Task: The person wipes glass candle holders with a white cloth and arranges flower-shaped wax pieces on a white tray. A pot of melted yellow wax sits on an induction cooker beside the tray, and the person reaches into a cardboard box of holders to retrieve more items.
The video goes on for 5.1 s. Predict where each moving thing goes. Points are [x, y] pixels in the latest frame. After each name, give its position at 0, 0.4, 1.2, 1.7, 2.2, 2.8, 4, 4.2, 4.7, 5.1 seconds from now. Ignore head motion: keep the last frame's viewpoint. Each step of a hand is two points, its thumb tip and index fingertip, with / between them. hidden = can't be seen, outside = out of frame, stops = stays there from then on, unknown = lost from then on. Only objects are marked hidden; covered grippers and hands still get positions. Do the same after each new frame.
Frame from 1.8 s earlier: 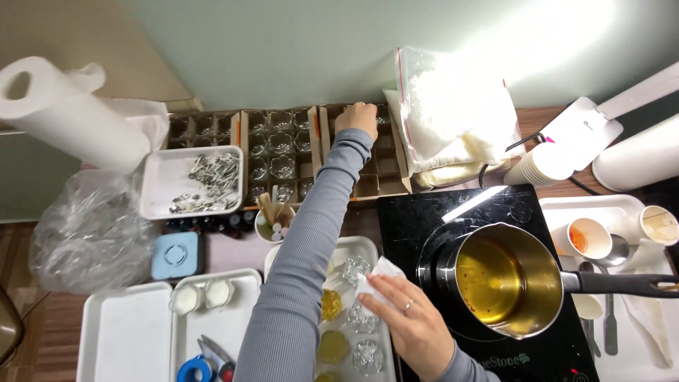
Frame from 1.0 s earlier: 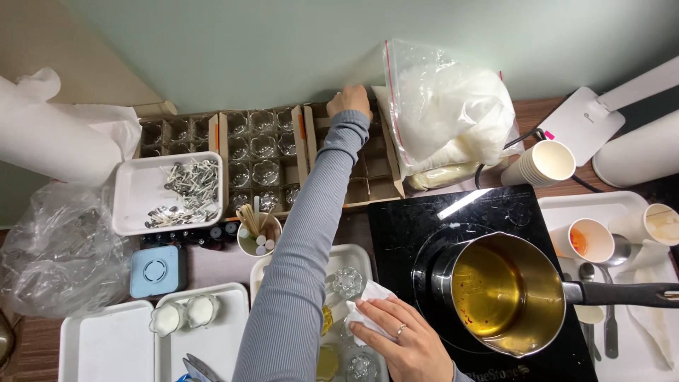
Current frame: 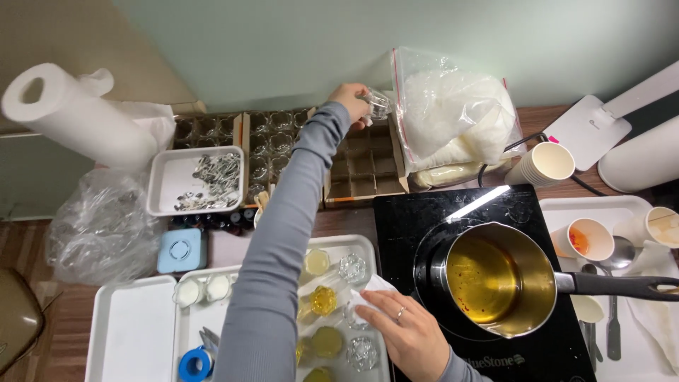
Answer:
clear flower-shaped glass holder: [377, 104] [345, 167] [345, 347] [343, 372] [343, 370] [346, 369] [350, 364] [347, 366] [354, 373] [358, 373]
white wiping cloth: [373, 294] [376, 306] [380, 366] outside outside [384, 364] [382, 370] outside [390, 362] [382, 374]
left hand: [364, 107]/[369, 98] [339, 167]/[337, 163] outside/[353, 316] outside/[354, 349] outside/[346, 344] outside/[330, 345] outside/[342, 338] outside/[339, 338] outside/[346, 350] outside/[351, 351]
right hand: [381, 323]/[361, 307] [389, 322]/[385, 311] [385, 365]/[390, 363] outside outside [395, 365]/[378, 363] [376, 368]/[375, 356] outside [388, 363]/[375, 333] outside/[364, 347]

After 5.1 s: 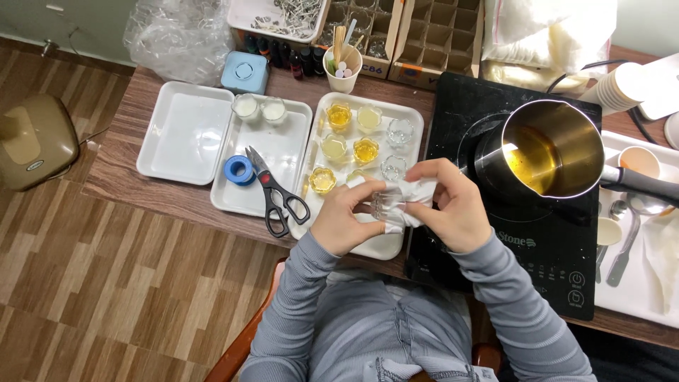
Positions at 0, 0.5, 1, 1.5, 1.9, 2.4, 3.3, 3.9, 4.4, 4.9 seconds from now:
clear flower-shaped glass holder: [388, 203] [392, 198] [384, 191] [389, 185] [381, 185] [384, 188] [384, 180] [381, 204] [384, 188] [382, 191]
white wiping cloth: [415, 198] [430, 191] [404, 196] [433, 181] [402, 195] [401, 191] [402, 189] [391, 211] [415, 199] [415, 211]
left hand: [387, 223]/[387, 184] [393, 220]/[391, 181] [392, 206]/[383, 170] [383, 205]/[381, 168] [380, 196]/[380, 163] [383, 203]/[384, 172] [391, 200]/[383, 165] [372, 190]/[385, 189] [379, 201]/[374, 174] [378, 207]/[375, 180]
right hand: [405, 208]/[404, 174] [410, 190]/[416, 170] [408, 210]/[403, 189] [427, 184]/[421, 177] [393, 208]/[393, 188] [403, 203]/[402, 178] [398, 194]/[394, 181] [389, 225]/[383, 197] [400, 206]/[392, 185] [392, 215]/[401, 197]

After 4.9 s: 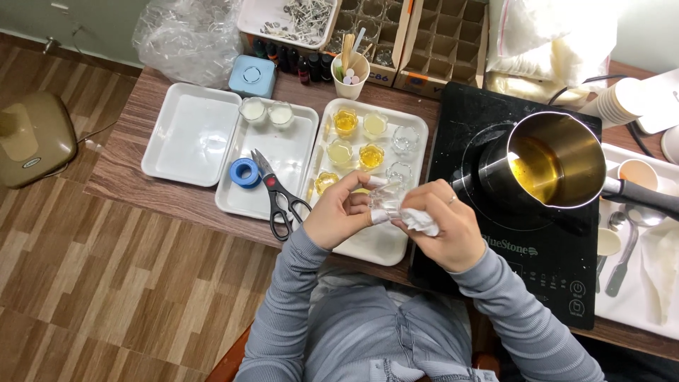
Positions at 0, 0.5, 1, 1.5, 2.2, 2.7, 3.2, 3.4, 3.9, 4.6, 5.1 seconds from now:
clear flower-shaped glass holder: [386, 201] [385, 208] [380, 210] [389, 197] [389, 198] [393, 203] [401, 208] [409, 214] [414, 216] [403, 206] [413, 214]
white wiping cloth: [419, 221] [407, 230] [404, 233] [412, 203] [417, 204] [417, 198] [423, 205] [427, 203] [426, 199] [430, 222] [437, 220]
left hand: [382, 216]/[379, 189] [387, 230]/[376, 196] [378, 231]/[382, 196] [389, 218]/[383, 180] [387, 217]/[383, 180] [391, 222]/[383, 183] [409, 234]/[398, 182] [417, 242]/[408, 191] [420, 240]/[405, 190] [404, 231]/[397, 216] [407, 241]/[408, 224]
right hand: [396, 224]/[406, 207] [397, 234]/[394, 217] [403, 234]/[390, 220] [415, 197]/[409, 184] [434, 181]/[411, 169] [416, 190]/[406, 171] [434, 180]/[408, 173] [436, 181]/[414, 170] [436, 193]/[431, 190] [429, 208]/[432, 198] [439, 205]/[443, 192]

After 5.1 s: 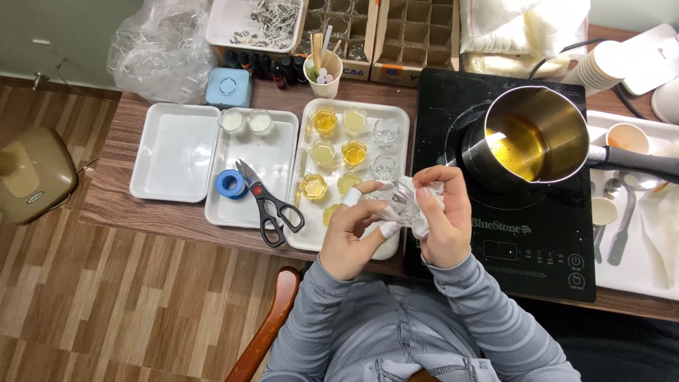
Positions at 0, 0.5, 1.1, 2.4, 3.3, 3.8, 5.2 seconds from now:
clear flower-shaped glass holder: [399, 204] [407, 212] [393, 203] [385, 187] [394, 199] [375, 227] [374, 227]
white wiping cloth: [423, 207] [426, 197] [416, 211] [415, 208] [413, 210] [439, 205] hidden
left hand: [395, 231]/[395, 214] [400, 235]/[400, 218] [392, 232]/[392, 217] [390, 221]/[386, 208] [389, 224]/[389, 208] [372, 249]/[375, 242] [355, 245]/[352, 232]
right hand: [423, 192]/[426, 178] [411, 195]/[422, 179] [413, 193]/[418, 179] [412, 190]/[418, 179] [415, 174]/[404, 186] [425, 176]/[429, 189] [400, 98]/[400, 99]

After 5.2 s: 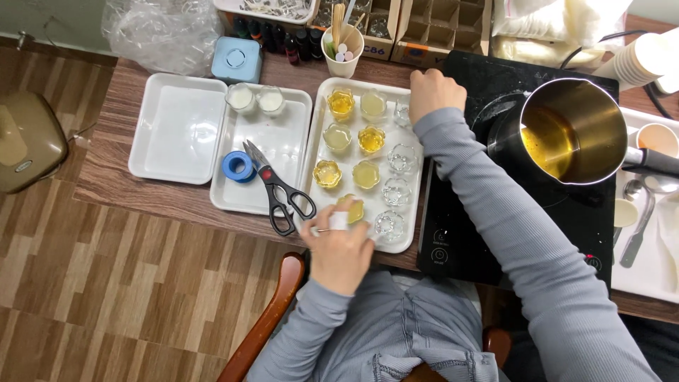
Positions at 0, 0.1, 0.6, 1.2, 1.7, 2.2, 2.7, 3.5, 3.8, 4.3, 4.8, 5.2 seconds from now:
clear flower-shaped glass holder: [397, 193] [397, 193] [397, 193] [397, 193] [396, 193] [397, 189] [400, 185] stops
glass holder of yellow wax: [351, 209] [351, 209] [351, 209] [351, 209] [351, 209] [351, 209] [351, 209] [353, 210] [353, 210] [352, 210] [345, 210] [337, 209]
left hand: [371, 244]/[368, 230] [359, 239]/[354, 223] [336, 229]/[320, 205] [352, 230]/[339, 206] [370, 241]/[360, 213] [380, 249]/[367, 214] [357, 233]/[342, 200] [358, 231]/[338, 196] [359, 230]/[339, 195] [358, 229]/[338, 195] [355, 228]/[334, 196] [347, 224]/[324, 197]
right hand: [421, 88]/[421, 89] [416, 98]/[417, 93] [391, 168]/[403, 143] [397, 169]/[398, 143] [413, 204]/[387, 174] [409, 206]/[393, 171] [402, 208]/[398, 173] [396, 241]/[390, 206] [400, 234]/[395, 198] [398, 240]/[392, 204] [394, 241]/[388, 206] [385, 238]/[376, 203]

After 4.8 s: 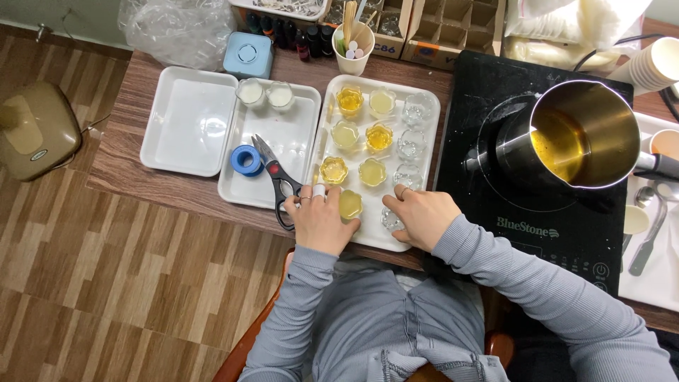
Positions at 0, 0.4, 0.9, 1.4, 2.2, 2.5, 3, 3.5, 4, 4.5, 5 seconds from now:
clear flower-shaped glass holder: [393, 218] [383, 215] [375, 215] [384, 213] stops
white wiping cloth: hidden hidden hidden hidden [422, 200] [414, 193] [401, 173] stops
left hand: [358, 222]/[338, 190] [351, 219]/[329, 190] [349, 219]/[325, 191] [356, 196]/[335, 161] [401, 48]/[411, 33] [401, 3]/[403, 15] [394, 18]/[393, 27] [401, 30]/[399, 35] [400, 36]/[397, 40] [402, 27]/[396, 32] [397, 44]/[393, 16]
right hand: [397, 237]/[393, 202] [388, 234]/[381, 198] [380, 233]/[375, 199] [411, 214]/[401, 178] [428, 206]/[420, 193] [419, 199]/[410, 187] [404, 177]/[396, 167] [404, 178]/[395, 168] stops

